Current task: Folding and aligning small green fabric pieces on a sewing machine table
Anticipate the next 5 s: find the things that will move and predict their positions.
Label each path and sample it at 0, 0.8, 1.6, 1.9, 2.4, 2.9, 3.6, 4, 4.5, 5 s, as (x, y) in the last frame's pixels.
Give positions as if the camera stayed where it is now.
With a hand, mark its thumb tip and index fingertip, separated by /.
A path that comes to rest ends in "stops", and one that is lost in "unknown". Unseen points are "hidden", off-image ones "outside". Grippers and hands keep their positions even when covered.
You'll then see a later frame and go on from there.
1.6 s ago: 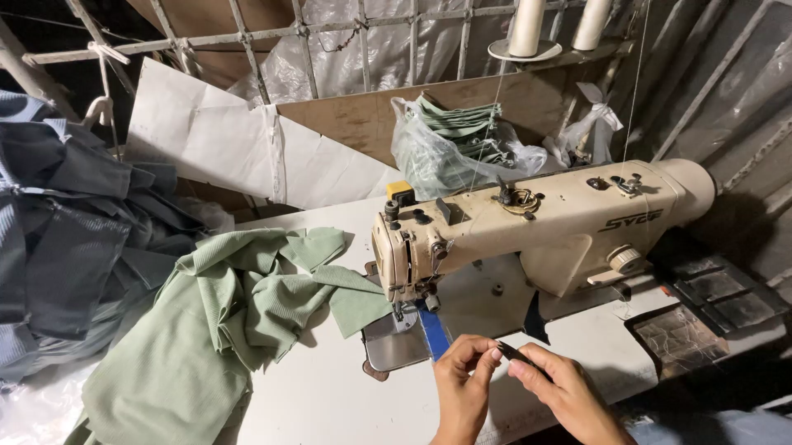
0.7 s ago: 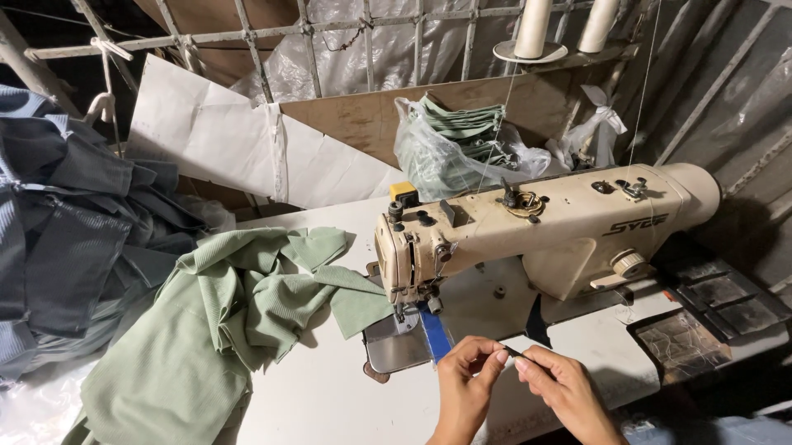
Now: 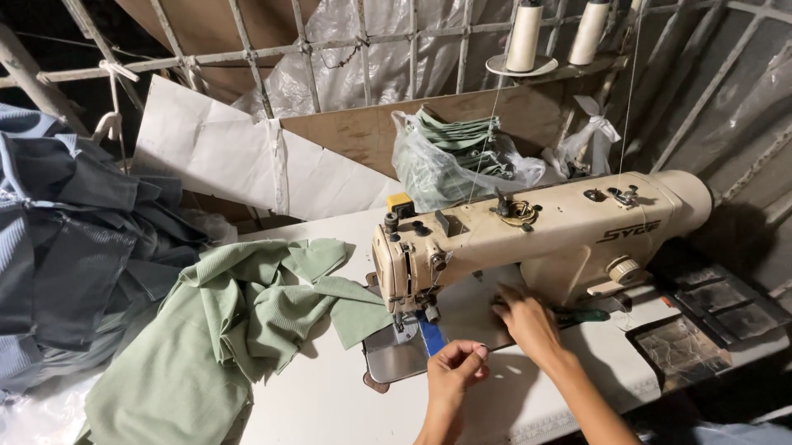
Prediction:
small metal bobbin: hidden (501, 330) (536, 197) (523, 198) (519, 209) (517, 210) (525, 210) (518, 208) (544, 209) (550, 202)
left hand: (484, 349)/(483, 352) (494, 342)/(495, 345) (484, 379)/(488, 381) (487, 380)/(489, 378) (489, 380)/(490, 378) (488, 380)/(488, 381) (503, 254)/(504, 250) (500, 216)/(499, 209) (531, 219)/(534, 210) (536, 215)/(533, 211)
right hand: (495, 306)/(495, 286) (503, 341)/(496, 336) (540, 202)/(542, 184) (528, 203)/(531, 192) (529, 212)/(526, 205) (524, 217)/(514, 203) (546, 209)/(528, 206) (520, 213)/(520, 210) (552, 205)/(548, 208) (555, 208)/(554, 187)

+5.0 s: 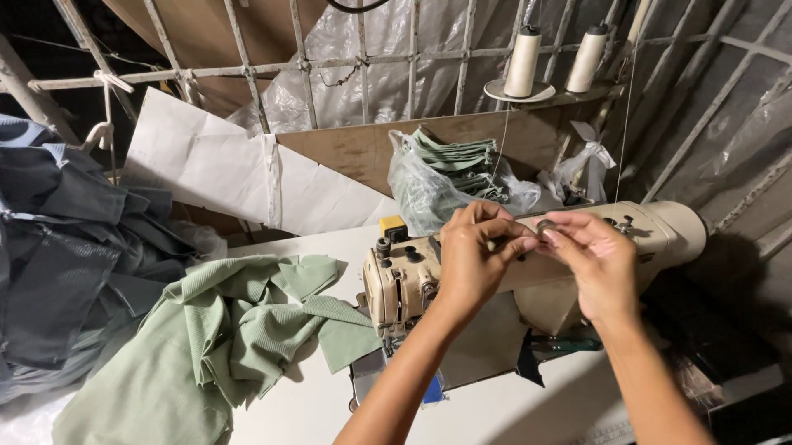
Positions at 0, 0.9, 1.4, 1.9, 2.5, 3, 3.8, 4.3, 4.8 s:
small metal bobbin: (544, 229) (524, 219) (515, 231) (513, 234) (512, 234) (516, 234) (511, 232) stops
left hand: (530, 241)/(527, 237) (500, 388)/(504, 381) (371, 409)/(375, 394) (369, 405)/(377, 401) (366, 414)/(377, 404) (366, 407)/(373, 404) (371, 406)/(373, 404) (369, 407)/(373, 403) (377, 409)/(376, 403)
right hand: (549, 235)/(548, 213) (529, 225)/(528, 208) (527, 235)/(521, 225) (518, 237)/(514, 231) (518, 237)/(511, 226) (523, 228)/(528, 208) (523, 230)/(514, 217) (515, 238)/(511, 227) (518, 235)/(507, 229)

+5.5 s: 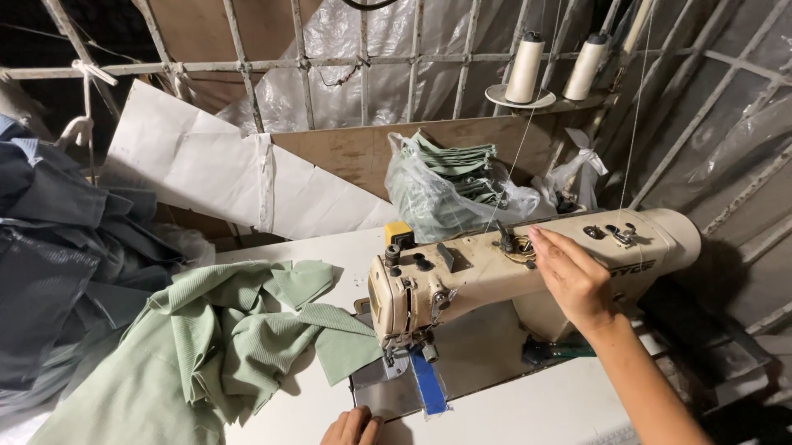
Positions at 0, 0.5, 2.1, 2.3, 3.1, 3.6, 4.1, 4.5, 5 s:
right hand: (536, 244)/(533, 233) (534, 242)/(529, 234) (652, 287)/(653, 280) (661, 297)/(651, 285) (645, 319)/(640, 299) (557, 244)/(545, 245) (523, 234)/(519, 231) (534, 224)/(533, 232) (537, 211)/(540, 223)

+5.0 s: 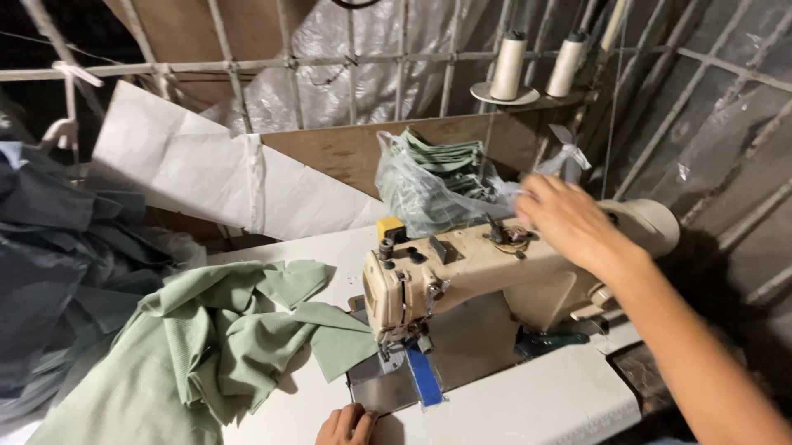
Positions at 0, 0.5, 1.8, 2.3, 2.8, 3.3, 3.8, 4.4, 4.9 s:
chain of sewn green fabric pieces: (257, 329) (257, 329) (266, 334) (268, 336) (263, 334) (306, 318) (304, 327) stops
left hand: (371, 412)/(373, 412) (370, 420)/(371, 411) (344, 342)/(340, 331) (352, 337)/(346, 342) (188, 347)/(190, 351) (316, 270)/(312, 258) (227, 406)/(230, 394) (273, 397)/(273, 391) (168, 410)/(167, 401)
right hand: (527, 207)/(530, 218) (531, 237)/(535, 223) (521, 237)/(518, 229) (517, 238)/(520, 228) (518, 240)/(524, 236) (529, 240)/(526, 241) (534, 233)/(538, 244) (528, 241)/(520, 240) (511, 336)/(507, 333)

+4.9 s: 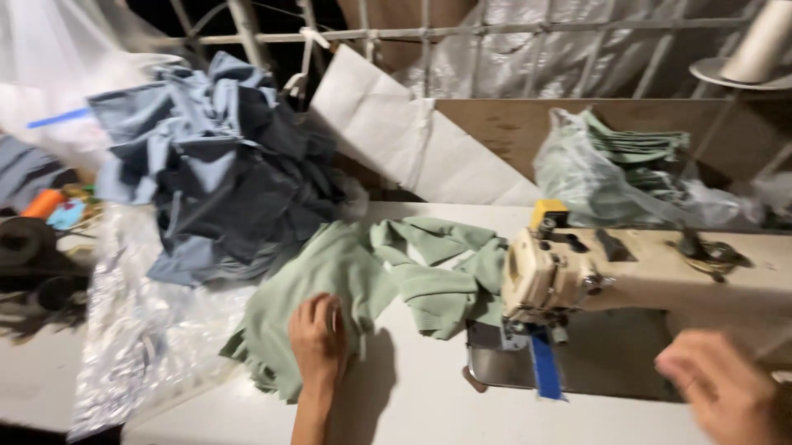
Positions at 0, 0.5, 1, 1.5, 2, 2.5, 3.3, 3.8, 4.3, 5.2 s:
green fabric rectangle: hidden (331, 300) (319, 314) (322, 305) (323, 304) (308, 314) (318, 307) (467, 403) (471, 404) (509, 424)
left hand: (336, 308)/(336, 301) (315, 274)/(301, 273) (292, 265)/(296, 269) (325, 285)/(326, 269) (320, 286)/(324, 263) (352, 333)/(355, 331) (317, 258)/(315, 264) (487, 444)/(492, 425) outside (500, 406)/(491, 387)
right hand: (671, 360)/(666, 356) (580, 409)/(579, 407) (580, 410)/(578, 406) (365, 342)/(376, 347) (373, 323)/(376, 323) outside outside outside/(512, 429) outside outside/(574, 437)

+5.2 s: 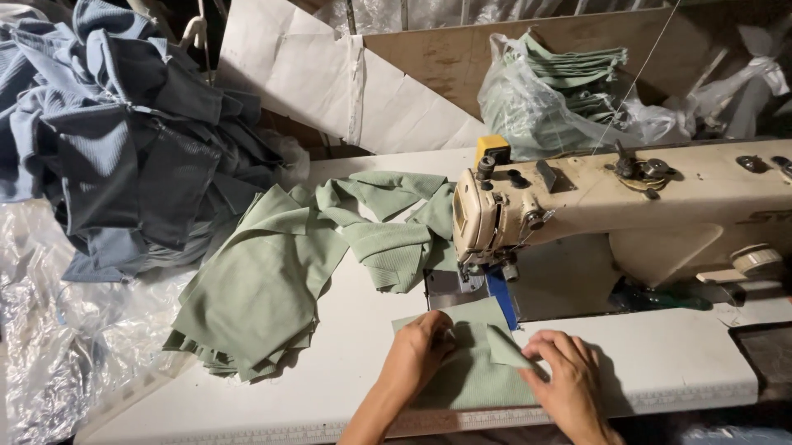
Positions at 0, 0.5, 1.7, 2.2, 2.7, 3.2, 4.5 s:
green fabric rectangle: (468, 358) (465, 352) (446, 362) (459, 350) (464, 336) (462, 326) (438, 244)
left hand: (457, 345)/(447, 329) (427, 329)/(418, 304) (411, 381)/(403, 378) (456, 334)/(451, 336) (466, 321)/(466, 294) (461, 305)/(463, 285) (440, 269)/(443, 242)
right hand: (521, 372)/(527, 358) (520, 375)/(534, 362) (475, 390)/(473, 350) (484, 350)/(477, 317) (478, 327)/(474, 289) (479, 309)/(473, 275) (475, 301)/(476, 275)

